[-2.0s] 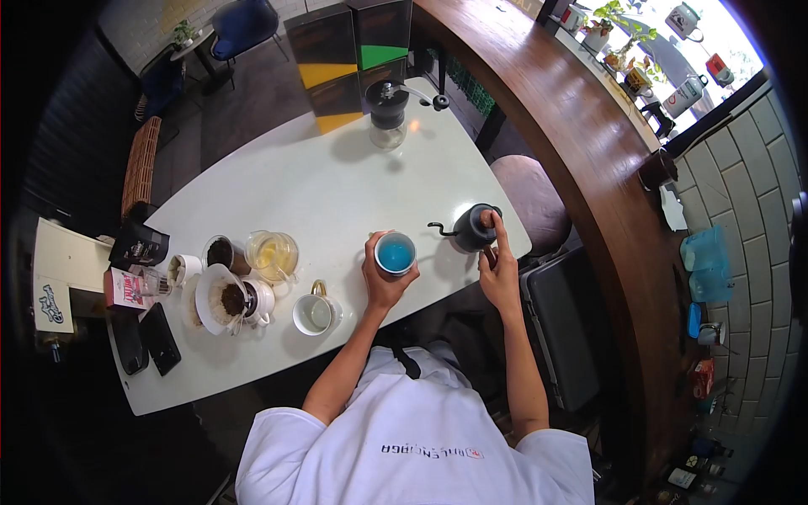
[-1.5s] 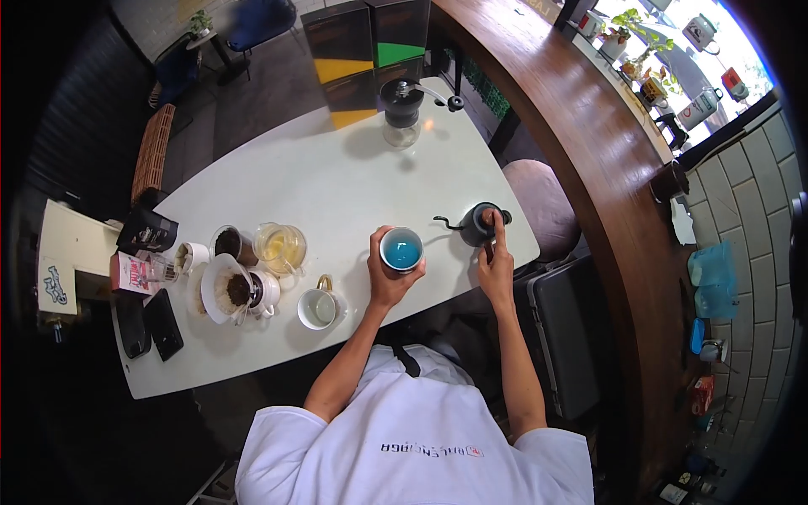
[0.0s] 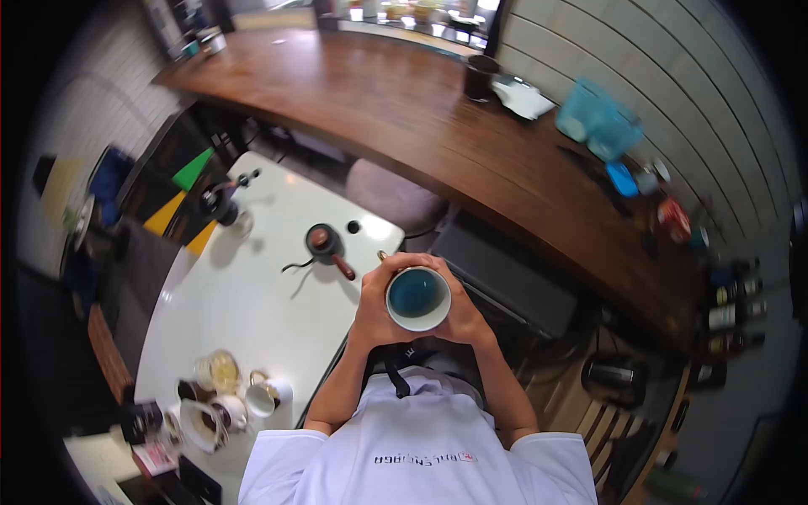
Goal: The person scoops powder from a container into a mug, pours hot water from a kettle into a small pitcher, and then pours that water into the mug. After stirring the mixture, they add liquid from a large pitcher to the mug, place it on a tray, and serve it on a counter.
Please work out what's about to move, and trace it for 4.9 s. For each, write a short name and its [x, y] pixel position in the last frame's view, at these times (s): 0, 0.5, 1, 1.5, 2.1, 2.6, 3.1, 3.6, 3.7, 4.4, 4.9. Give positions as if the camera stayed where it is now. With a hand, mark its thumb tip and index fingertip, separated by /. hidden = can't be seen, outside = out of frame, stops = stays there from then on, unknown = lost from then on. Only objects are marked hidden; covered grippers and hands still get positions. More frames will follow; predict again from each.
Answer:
white mug with gold handle and blue liquid: [418, 299] [518, 278] [588, 231] [595, 229] [594, 227] [593, 228] [591, 229] [596, 231] [595, 232] [599, 238] [599, 238]
long metal spoon: hidden hidden [673, 180] [673, 177] [690, 178] [688, 181] [696, 183] [685, 209] [679, 217] [623, 238] [625, 237]
left hand: [445, 322]/[424, 262] [533, 301]/[539, 243] [598, 252]/[598, 205] [604, 247]/[602, 206] [604, 245]/[602, 203] [601, 245]/[600, 204] [598, 247]/[598, 204] [603, 251]/[605, 208] [603, 251]/[604, 209] [608, 253]/[608, 213] [608, 251]/[608, 214]
right hand: [407, 317]/[414, 259] [607, 286]/[624, 264] [681, 187]/[685, 190] [679, 172]/[672, 174] [698, 180]/[689, 178] [702, 187]/[693, 183] [712, 194]/[704, 189] [711, 210]/[697, 210] [695, 217]/[685, 218] [626, 247]/[627, 234] [628, 240]/[629, 232]

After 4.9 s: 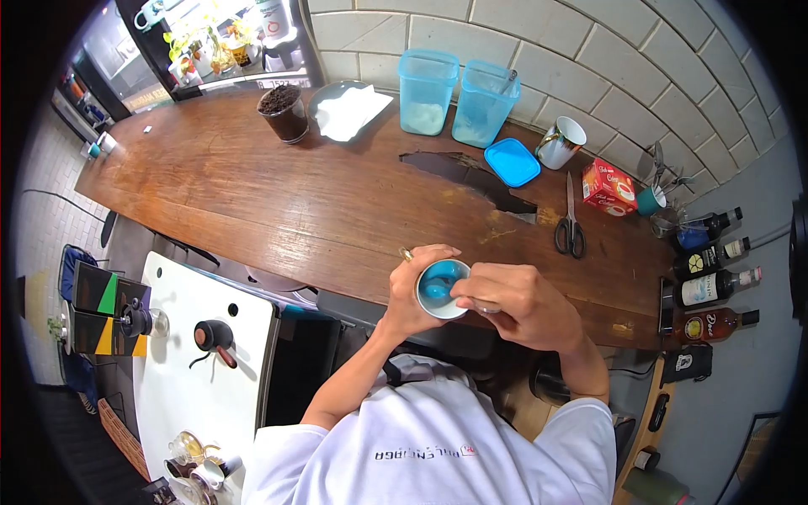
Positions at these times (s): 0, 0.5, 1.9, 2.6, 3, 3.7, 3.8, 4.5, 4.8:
long metal spoon: [462, 299] [468, 291] [462, 282] [459, 290] [458, 291] [458, 295] [459, 293] [460, 289] [460, 285]

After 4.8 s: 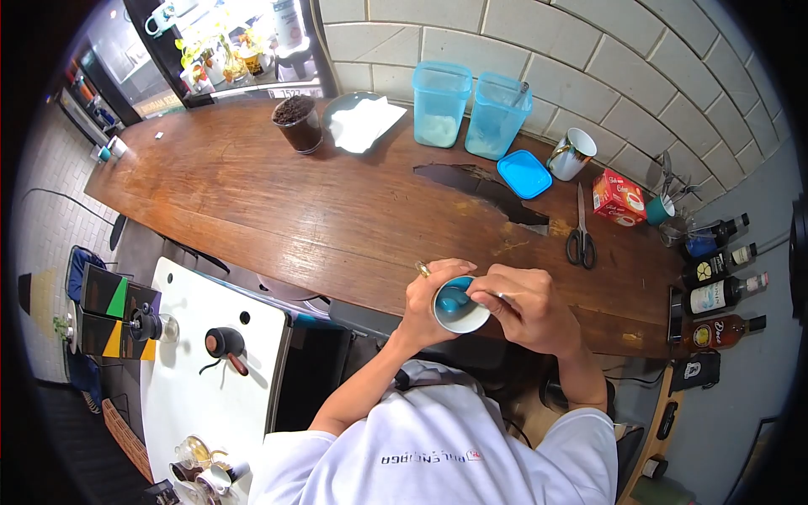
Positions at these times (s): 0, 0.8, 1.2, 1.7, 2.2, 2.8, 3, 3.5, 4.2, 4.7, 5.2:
long metal spoon: [476, 297] [478, 292] [479, 287] [474, 293] [476, 296] [474, 307] [468, 309] [470, 312] [469, 304] [470, 301] [471, 297]
right hand: [478, 303]/[475, 293] [476, 295]/[476, 286] [477, 292]/[474, 283] [475, 296]/[473, 287] [476, 304]/[473, 294] [471, 311]/[476, 305] [468, 316]/[471, 309] [475, 318]/[470, 310] [469, 310]/[471, 300] [466, 304]/[470, 296] [468, 301]/[473, 294]

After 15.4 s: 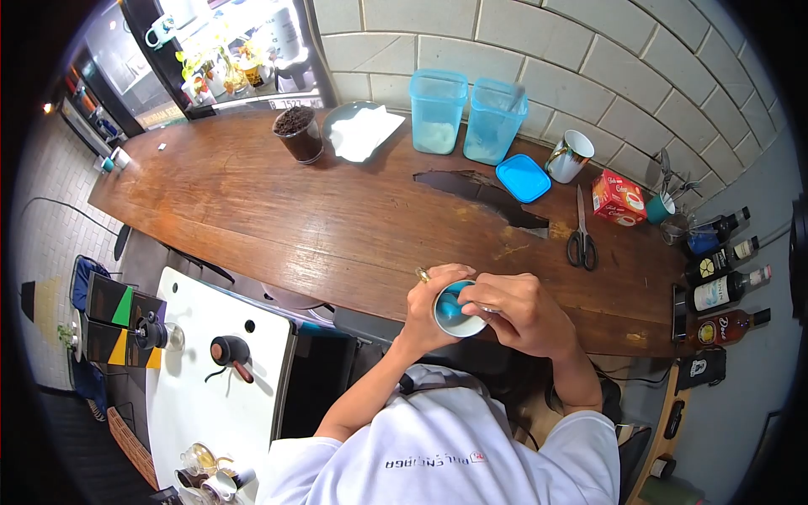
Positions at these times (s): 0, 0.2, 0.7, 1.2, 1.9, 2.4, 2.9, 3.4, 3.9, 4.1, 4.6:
long metal spoon: [468, 306] [472, 305] [470, 302] [470, 300] [471, 301] [474, 303] [475, 298] [475, 306] [471, 313] [489, 305] [527, 285]
right hand: [466, 312]/[469, 303] [468, 310]/[472, 301] [467, 305]/[469, 298] [466, 305]/[468, 297] [468, 306]/[470, 298] [470, 307]/[472, 299] [471, 303]/[473, 296] [476, 310]/[472, 301] [473, 319]/[470, 309] [486, 312]/[485, 302] [537, 283]/[529, 282]

